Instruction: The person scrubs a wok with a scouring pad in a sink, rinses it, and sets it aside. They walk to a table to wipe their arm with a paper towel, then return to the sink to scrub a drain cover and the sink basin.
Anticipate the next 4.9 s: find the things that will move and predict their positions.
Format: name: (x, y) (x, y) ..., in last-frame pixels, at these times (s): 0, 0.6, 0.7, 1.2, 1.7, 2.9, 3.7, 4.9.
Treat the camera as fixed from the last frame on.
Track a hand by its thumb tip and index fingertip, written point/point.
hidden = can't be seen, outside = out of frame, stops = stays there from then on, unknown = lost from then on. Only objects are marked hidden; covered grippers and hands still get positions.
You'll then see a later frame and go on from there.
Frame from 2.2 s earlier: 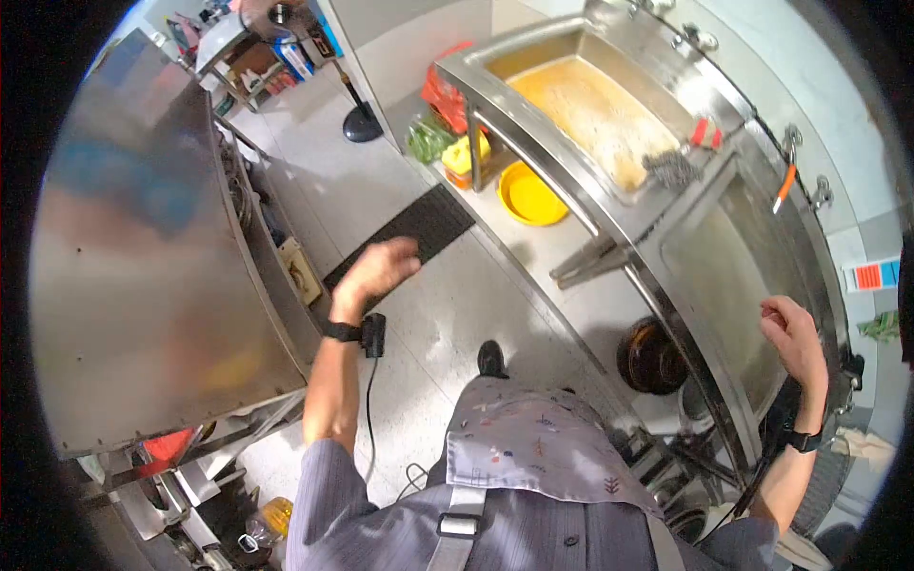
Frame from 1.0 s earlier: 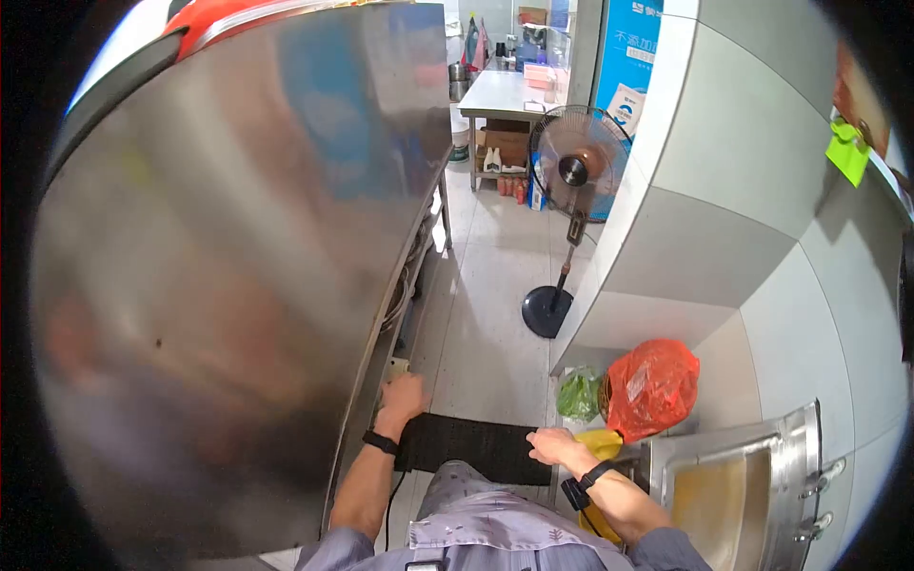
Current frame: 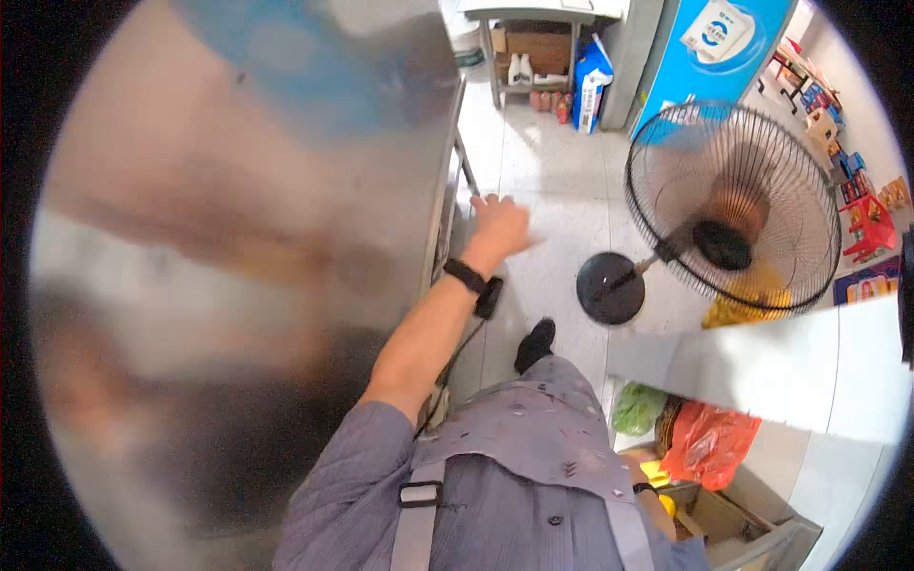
white paper towel: hidden hidden hidden hidden hidden (628, 48) (565, 64) hidden
left hand: (531, 215)/(522, 217) (577, 107)/(570, 105) (573, 95)/(567, 93) (577, 23)/(580, 22) (606, 3)/(614, 2) outside outside outside
right hand: (607, 464)/(612, 464) (619, 367)/(620, 372) (613, 359)/(615, 365) (585, 258)/(586, 261) (600, 169)/(597, 172) outside outside outside

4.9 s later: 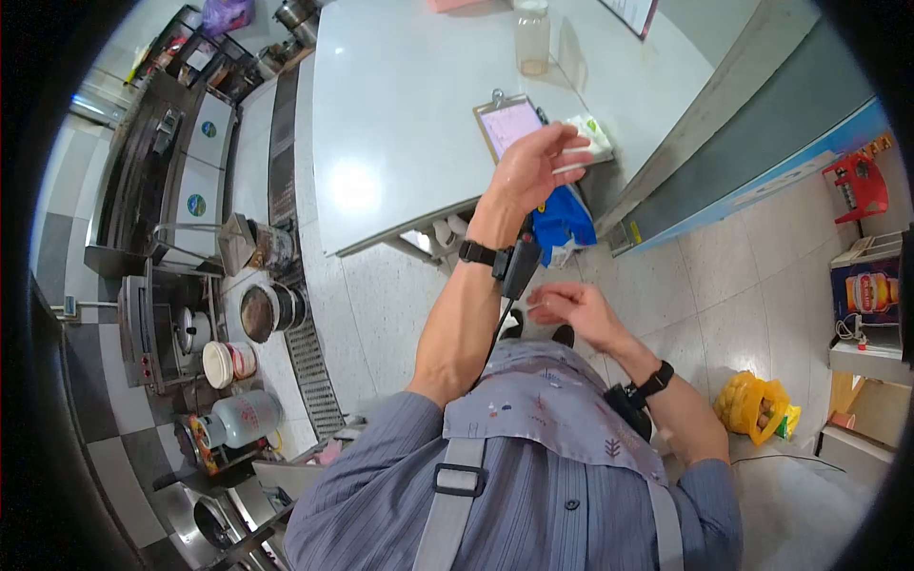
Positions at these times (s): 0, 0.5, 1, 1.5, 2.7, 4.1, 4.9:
white paper towel: hidden hidden (475, 330) (475, 330) (397, 404) (481, 143) (394, 159)
white paper towel: hidden hidden hidden hidden hidden (558, 85) (419, 201)
left hand: (556, 126)/(572, 133) (290, 207)/(334, 154) (324, 324)/(349, 301) (394, 370)/(402, 357) (353, 339)/(361, 324) (472, 136)/(479, 132) (383, 158)/(391, 151)
right hand: (550, 299)/(537, 291) (599, 340)/(599, 333) (565, 328)/(566, 326) (492, 335)/(487, 333) (416, 408)/(397, 404) (569, 71)/(571, 67) (429, 202)/(421, 192)

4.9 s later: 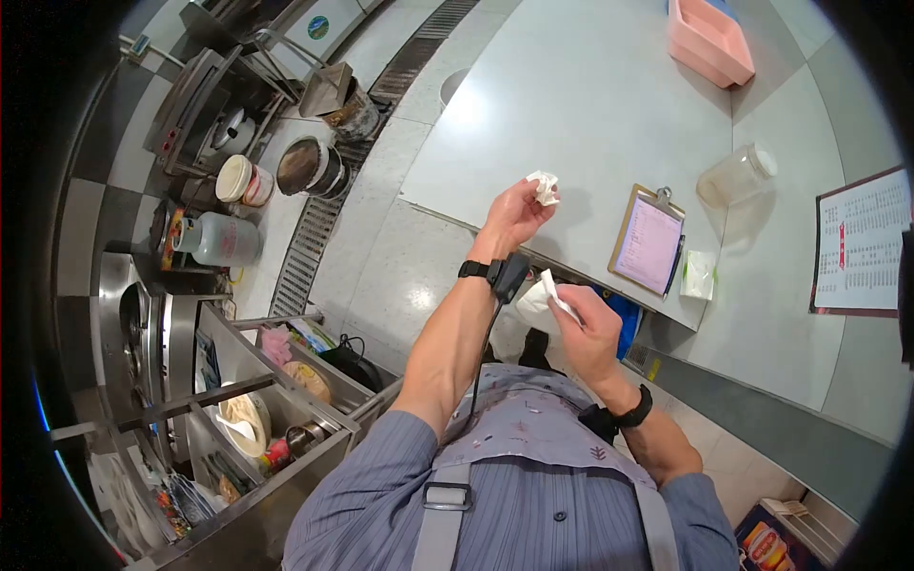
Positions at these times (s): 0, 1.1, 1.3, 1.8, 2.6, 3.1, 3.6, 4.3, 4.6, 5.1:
white paper towel: (543, 187) (364, 204) (343, 223) (329, 245) (338, 241) (348, 251) (354, 257) (329, 277) (278, 282) (284, 296)
white paper towel: (544, 295) (474, 398) (471, 416) (355, 333) (361, 349) (367, 354) (339, 361) (337, 336) (340, 338) (372, 402)
left hand: (535, 179)/(546, 178) (354, 206)/(360, 194) (333, 225)/(338, 213) (314, 247)/(319, 235) (323, 244)/(328, 233) (335, 253)/(341, 241) (344, 256)/(349, 248) (321, 277)/(325, 268) (272, 287)/(272, 275) (280, 301)/(279, 291)
right hand: (553, 306)/(554, 290) (474, 381)/(467, 385) (476, 420)/(471, 411) (359, 347)/(355, 336) (361, 357)/(348, 340) (364, 360)/(349, 350) (357, 357)/(336, 360) (335, 323)/(334, 328) (344, 327)/(339, 333) (373, 395)/(361, 388)

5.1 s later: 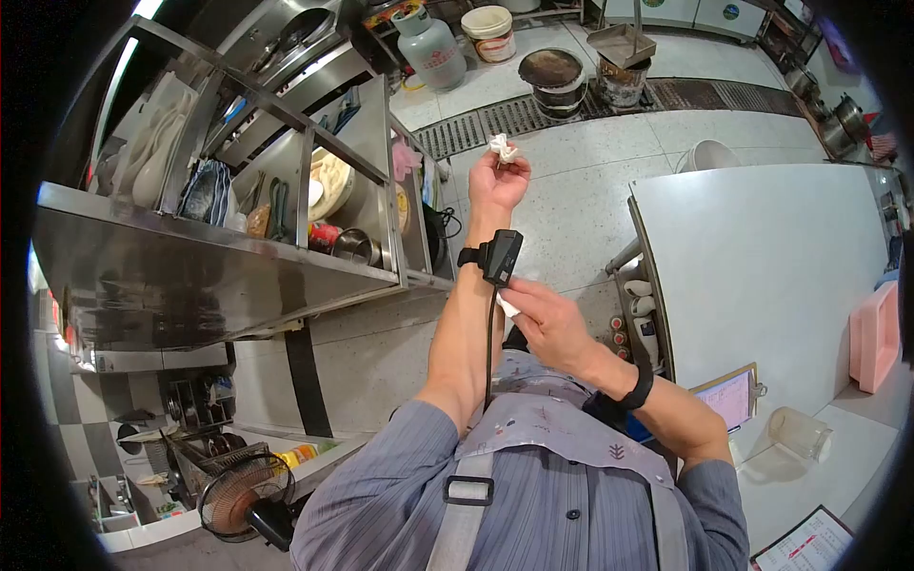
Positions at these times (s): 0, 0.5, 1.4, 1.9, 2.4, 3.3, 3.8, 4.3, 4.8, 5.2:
white paper towel: (503, 148) (561, 221) hidden hidden hidden hidden hidden hidden hidden hidden
white paper towel: (508, 304) (581, 237) (600, 265) (545, 270) (573, 253) hidden hidden hidden hidden (304, 415)
left hand: (494, 147)/(502, 141) (559, 213)/(574, 211) (587, 280)/(591, 267) (547, 258)/(554, 256) (574, 236)/(573, 234) (609, 298)/(613, 279) (576, 307)/(592, 295) (438, 335)/(429, 322) (345, 407)/(343, 396) (305, 416)/(306, 412)
right hand: (517, 301)/(512, 285) (612, 211)/(599, 214) (609, 194)/(606, 198) (591, 151)/(578, 153) (580, 223)/(582, 215) (563, 256)/(560, 260) (552, 259)/(549, 265) (414, 302)/(411, 327) (315, 401)/(332, 412) (296, 420)/(304, 414)

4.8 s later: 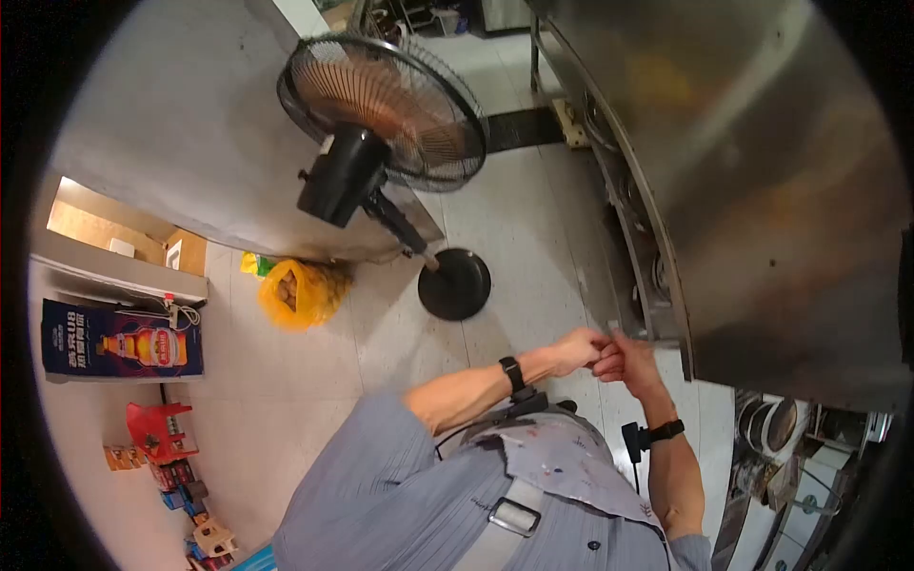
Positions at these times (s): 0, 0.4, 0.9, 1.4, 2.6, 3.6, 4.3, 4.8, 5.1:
white paper towel: hidden (567, 262) hidden hidden hidden hidden hidden (342, 17) (362, 8)
left hand: (604, 359)/(616, 353) (564, 261)/(565, 258) (481, 237)/(482, 243) (438, 291)/(443, 287) (423, 97)/(426, 100) (330, 17)/(328, 20) (325, 23)/(324, 25) (318, 24)/(317, 26) (316, 27)/(314, 29)
right hand: (621, 328)/(605, 350) (566, 257)/(567, 259) (545, 181)/(538, 181) (518, 108)/(517, 112) (419, 11)/(418, 15) outside outside (347, 14)/(347, 14) (329, 25)/(328, 26)

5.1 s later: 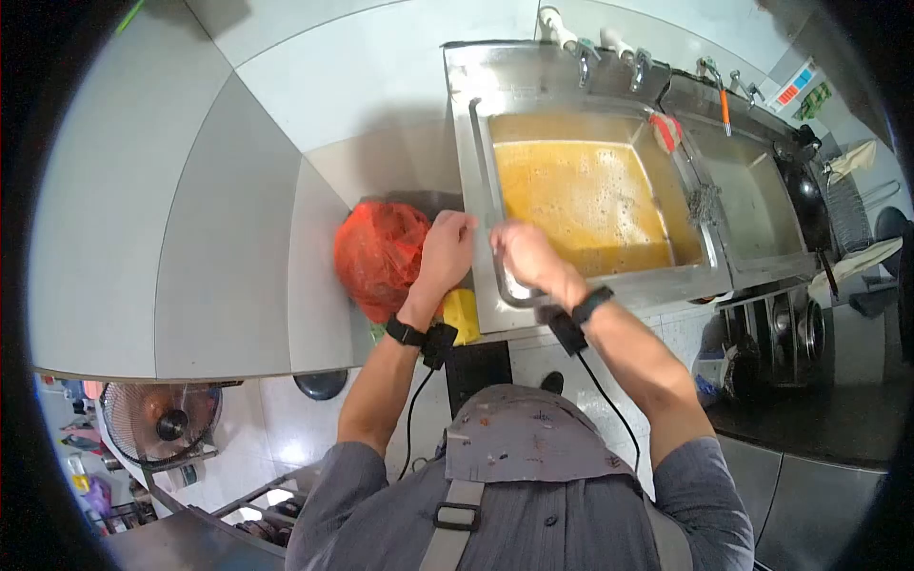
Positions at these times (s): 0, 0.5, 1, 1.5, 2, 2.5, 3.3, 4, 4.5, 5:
white paper towel: (606, 308) (676, 350) (717, 376) hidden hidden hidden hidden hidden hidden hidden
left hand: (468, 226)/(470, 218) (537, 237)/(538, 227) (651, 267)/(656, 255) (716, 257)/(712, 248) (680, 146)/(684, 127) (688, 151)/(691, 123) (702, 201)/(711, 184) (752, 246)/(735, 234) (708, 417)/(698, 416) (703, 506)/(701, 504)
right hand: (500, 250)/(497, 248) (646, 289)/(641, 283) (718, 375)/(720, 370) (782, 366)/(779, 369) (745, 374)/(745, 370) (768, 312)/(770, 304) (773, 242)/(770, 235) (757, 261)/(751, 233) (768, 320)/(767, 312) (677, 457)/(660, 467)

